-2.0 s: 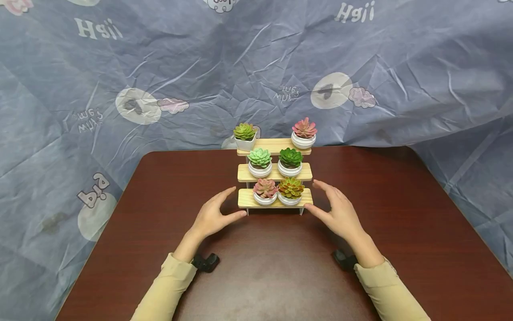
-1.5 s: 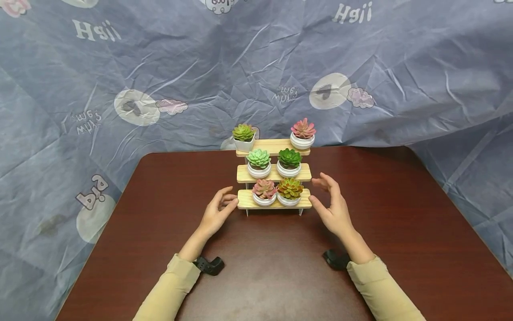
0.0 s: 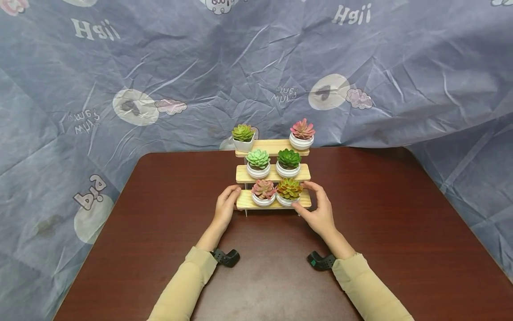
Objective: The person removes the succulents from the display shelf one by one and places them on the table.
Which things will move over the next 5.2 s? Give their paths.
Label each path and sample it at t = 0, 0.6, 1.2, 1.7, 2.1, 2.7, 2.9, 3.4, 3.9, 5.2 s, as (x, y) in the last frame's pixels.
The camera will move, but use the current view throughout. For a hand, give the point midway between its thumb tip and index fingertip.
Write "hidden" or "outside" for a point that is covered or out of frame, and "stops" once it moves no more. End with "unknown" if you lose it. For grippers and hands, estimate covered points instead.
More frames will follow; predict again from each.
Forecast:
yellow-green succulent in round white pot: (289, 192) (289, 192) (289, 192) (292, 192) (290, 193) (284, 199) (281, 203) (272, 214) (266, 221) (262, 228)
right hand: (305, 194) (303, 193) (298, 194) (298, 195) (297, 197) (292, 204) (288, 206) (279, 217) (273, 224) (269, 231)

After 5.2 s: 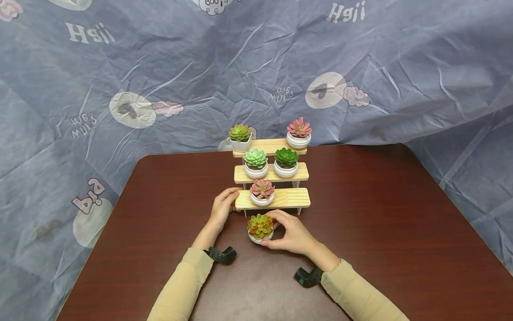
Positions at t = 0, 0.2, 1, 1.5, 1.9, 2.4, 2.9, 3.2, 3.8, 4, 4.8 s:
right hand: (268, 230) (267, 231) (267, 232) (268, 227) (270, 223) (273, 213) (276, 204) (275, 199) (272, 193) stops

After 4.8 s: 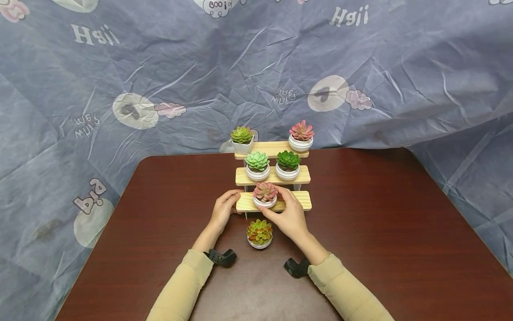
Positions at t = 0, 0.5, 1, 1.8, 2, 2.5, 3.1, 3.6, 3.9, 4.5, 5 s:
dusty pink succulent in round white pot: (265, 195) (268, 199) (272, 204) (281, 213) (284, 215) (286, 221) (289, 226) (287, 230) stops
right hand: (271, 197) (274, 202) (277, 208) (287, 217) (290, 219) (292, 224) (295, 230) (294, 234) stops

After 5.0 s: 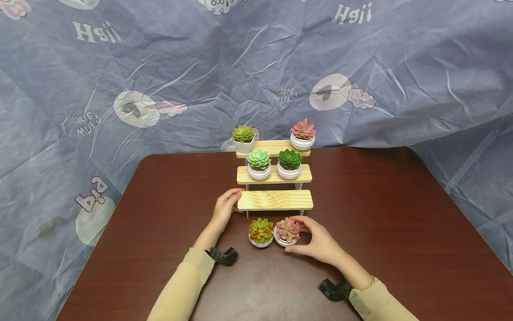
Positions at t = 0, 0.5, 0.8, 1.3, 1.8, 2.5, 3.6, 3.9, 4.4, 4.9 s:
right hand: (294, 234) (295, 231) (298, 223) (304, 204) (308, 187) (309, 172) (301, 165) (299, 165) stops

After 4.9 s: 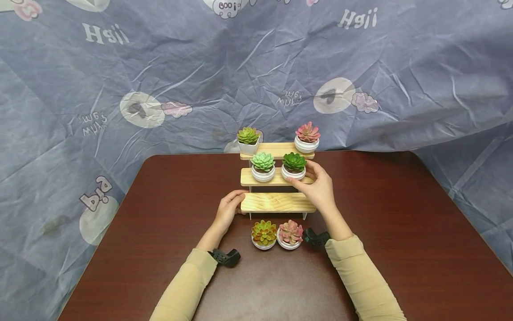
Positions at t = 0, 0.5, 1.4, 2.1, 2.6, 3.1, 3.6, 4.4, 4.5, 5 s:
dark green succulent in round white pot: (294, 167) (295, 168) (301, 172) (305, 180) (308, 189) (310, 198) (317, 207) (319, 219) (319, 220) (319, 224)
right hand: (300, 170) (302, 171) (308, 176) (313, 184) (317, 194) (319, 203) (324, 211) (329, 224) (328, 225) (327, 229)

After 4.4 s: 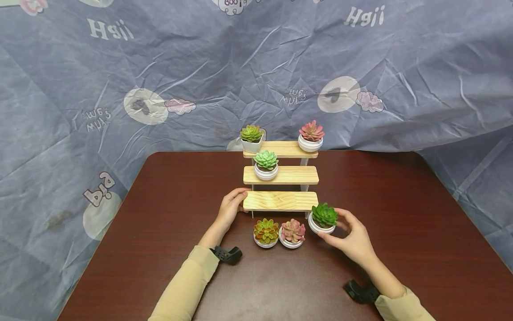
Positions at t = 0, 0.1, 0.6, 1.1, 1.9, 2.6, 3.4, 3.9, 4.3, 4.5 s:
dark green succulent in round white pot: (322, 218) (322, 219) (322, 223) (321, 230) stops
right hand: (331, 223) (331, 224) (330, 228) (328, 233) (327, 236) (327, 234) (323, 218) (318, 208) (312, 197) (308, 192)

